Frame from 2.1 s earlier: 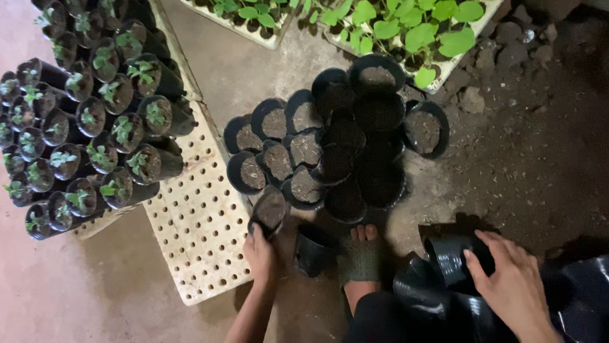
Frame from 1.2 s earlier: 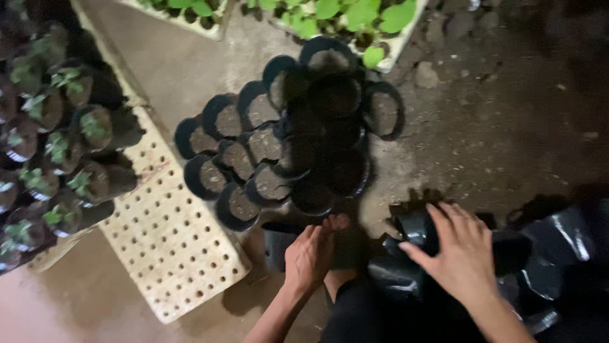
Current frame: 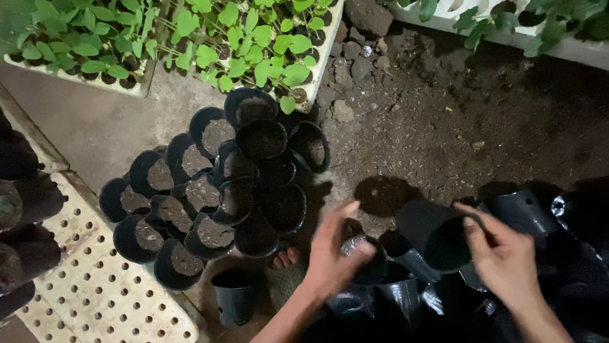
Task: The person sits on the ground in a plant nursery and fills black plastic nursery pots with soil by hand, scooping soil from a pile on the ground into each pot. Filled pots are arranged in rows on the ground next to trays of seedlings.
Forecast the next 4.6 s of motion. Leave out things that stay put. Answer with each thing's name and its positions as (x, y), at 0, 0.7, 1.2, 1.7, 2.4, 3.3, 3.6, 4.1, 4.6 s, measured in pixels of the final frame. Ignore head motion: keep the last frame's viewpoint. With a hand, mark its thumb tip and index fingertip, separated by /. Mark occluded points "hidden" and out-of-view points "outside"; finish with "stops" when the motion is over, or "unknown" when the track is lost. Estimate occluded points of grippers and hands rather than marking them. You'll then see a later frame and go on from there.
black plastic nursery pot: (436, 235) (359, 213) (365, 187) (372, 182) (367, 188) (365, 190) (319, 185) stops
black plastic nursery pot: (364, 259) (364, 259) (364, 259) (364, 259) (364, 259) (364, 259) (375, 255) (362, 252) (384, 221)
left hand: (370, 249)/(356, 208) (339, 200)/(342, 183) (345, 182)/(339, 171) (355, 177)/(348, 168) (353, 187)/(342, 177) (373, 241)/(352, 216) (359, 249)/(354, 251) (345, 235)/(346, 224) (365, 206)/(365, 201)
right hand: (462, 227)/(457, 207) (365, 149)/(344, 149) (396, 113)/(402, 98) (425, 155)/(410, 160) (395, 191)/(410, 177) (378, 194)/(374, 185) (350, 189)/(340, 176) (361, 254)/(341, 229) (428, 144)/(437, 123)

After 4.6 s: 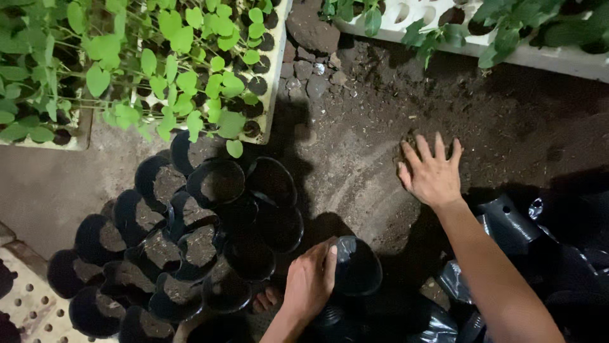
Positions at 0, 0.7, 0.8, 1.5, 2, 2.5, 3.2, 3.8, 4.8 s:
black plastic nursery pot: outside outside outside outside outside outside outside outside (389, 237)
black plastic nursery pot: (354, 266) (373, 239) (373, 239) (367, 243) (364, 244) (352, 258) (201, 325) (200, 338) (200, 338)
black plastic nursery pot: hidden hidden hidden hidden hidden hidden (340, 287) (314, 313) (288, 290)
left hand: (332, 250)/(334, 240) (351, 234)/(343, 217) (352, 232)/(344, 219) (351, 248)/(337, 230) (350, 242)/(339, 225) (325, 260)/(326, 243) outside/(194, 330) outside (367, 270)/(375, 261)
right hand: (396, 163)/(402, 139) (435, 196)/(420, 202) (427, 208)/(412, 213) (397, 229)/(408, 220) (393, 226)/(387, 219) (415, 226)/(414, 209) (383, 259)/(379, 246) (347, 283)/(333, 276) (420, 209)/(433, 192)

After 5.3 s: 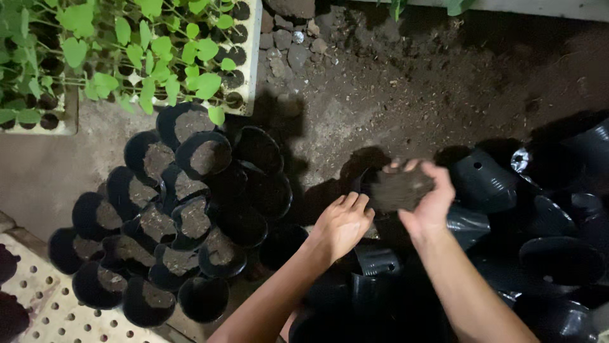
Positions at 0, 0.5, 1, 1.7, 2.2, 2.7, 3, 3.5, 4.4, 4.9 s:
black plastic nursery pot: (373, 191) (368, 196) (367, 195) (290, 302) (175, 340) (173, 327) stops
black plastic nursery pot: (284, 248) (284, 248) (284, 248) (284, 248) (284, 248) (281, 247) (319, 226) (364, 199) (385, 207) (379, 210)
left hand: (364, 222)/(362, 216) (349, 209)/(343, 203) (354, 194)/(341, 183) (258, 304)/(262, 273) outside (255, 311)/(258, 302) (310, 240)/(313, 210) (338, 193)/(341, 186) (371, 195)/(366, 206) (362, 199)/(358, 191)
right hand: (430, 165)/(413, 171) (393, 206)/(407, 193) (405, 176)/(403, 173) (388, 206)/(400, 180) (383, 206)/(396, 183) (306, 244)/(316, 219) (335, 219)/(334, 204) (365, 212)/(360, 183) (402, 197)/(392, 193) (395, 221)/(427, 184)

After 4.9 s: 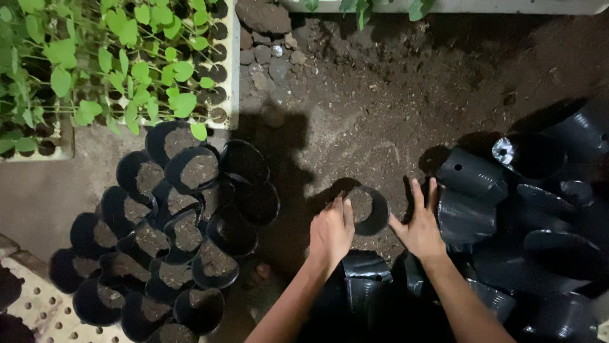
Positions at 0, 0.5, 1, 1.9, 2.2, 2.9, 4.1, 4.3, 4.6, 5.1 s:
black plastic nursery pot: (365, 211) (366, 196) (362, 198) (282, 165) (281, 170) stops
black plastic nursery pot: hidden hidden hidden hidden hidden hidden (399, 196) (409, 199) (411, 198) (409, 220)
left hand: (348, 201)/(345, 194) (348, 202)/(340, 191) (349, 195)/(336, 183) (278, 225)/(285, 217) (323, 223)/(323, 213) (435, 170)/(413, 159) (397, 173)/(395, 179) (401, 175)/(400, 187) (401, 185)/(401, 193) (395, 213)/(396, 211)
right hand: (384, 221)/(411, 182) (379, 202)/(384, 171) (409, 173)/(401, 171) (298, 176)/(294, 175) (366, 213)/(371, 184) (488, 193)/(481, 158) (535, 143)/(515, 147) (455, 203)/(433, 178) (461, 214)/(435, 222) (449, 214)/(454, 182)

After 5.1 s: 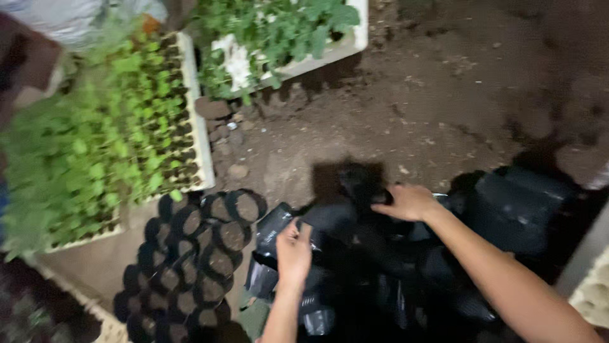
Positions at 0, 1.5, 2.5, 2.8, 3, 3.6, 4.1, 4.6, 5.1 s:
black plastic nursery pot: (326, 224) (382, 231) (363, 230) (367, 219) (373, 211) (373, 215) (368, 213) (362, 211) (374, 205)
black plastic nursery pot: (364, 186) (339, 181) stops
left hand: (309, 221)/(315, 219) (368, 240)/(372, 238) (340, 228)/(336, 235) (356, 216)/(344, 209) (355, 216)/(353, 208) (358, 224)/(349, 211) (348, 218)/(345, 210) (351, 209)/(355, 218) (231, 147)/(222, 162)
right hand: (362, 213)/(378, 184) (385, 229)/(391, 235) (353, 204)/(351, 182) (379, 195)/(378, 176) (409, 175)/(393, 181) (380, 186)/(382, 172) (379, 180)/(377, 197) (358, 196)/(365, 176) (376, 209)/(372, 217)

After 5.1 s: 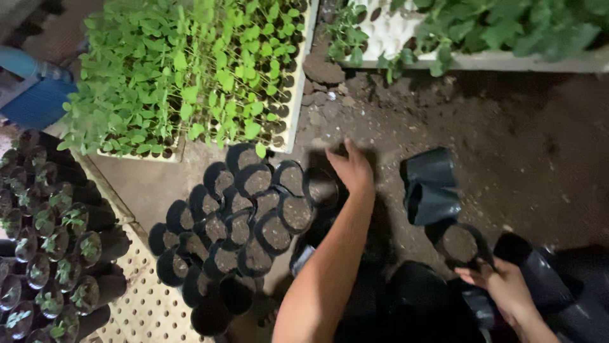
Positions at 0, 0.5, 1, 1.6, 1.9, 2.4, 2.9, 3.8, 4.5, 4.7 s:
black plastic nursery pot: (462, 246) (470, 253) (461, 244) (473, 250) (481, 215) (417, 195) (295, 159) stops
black plastic nursery pot: (428, 170) (428, 170) (428, 170) (428, 170) (428, 170) (428, 170) (428, 170) (412, 185) (448, 232) (452, 235)
left hand: (348, 130)/(321, 139) (324, 111)/(291, 133) (308, 127)/(288, 138) (360, 103)/(338, 97) (315, 155)/(309, 154) (305, 123)/(307, 119) (308, 96)/(308, 98) (415, 174)/(401, 169) (435, 223)/(427, 227) (437, 227)/(432, 223)
right hand: (474, 256)/(461, 260) (474, 252)/(464, 245) (472, 227)/(440, 222) (480, 230)/(473, 229) (490, 212)/(477, 202) (434, 194)/(425, 190) (301, 141)/(299, 133) (419, 237)/(421, 234) (484, 217)/(494, 182) (493, 226)/(487, 202)

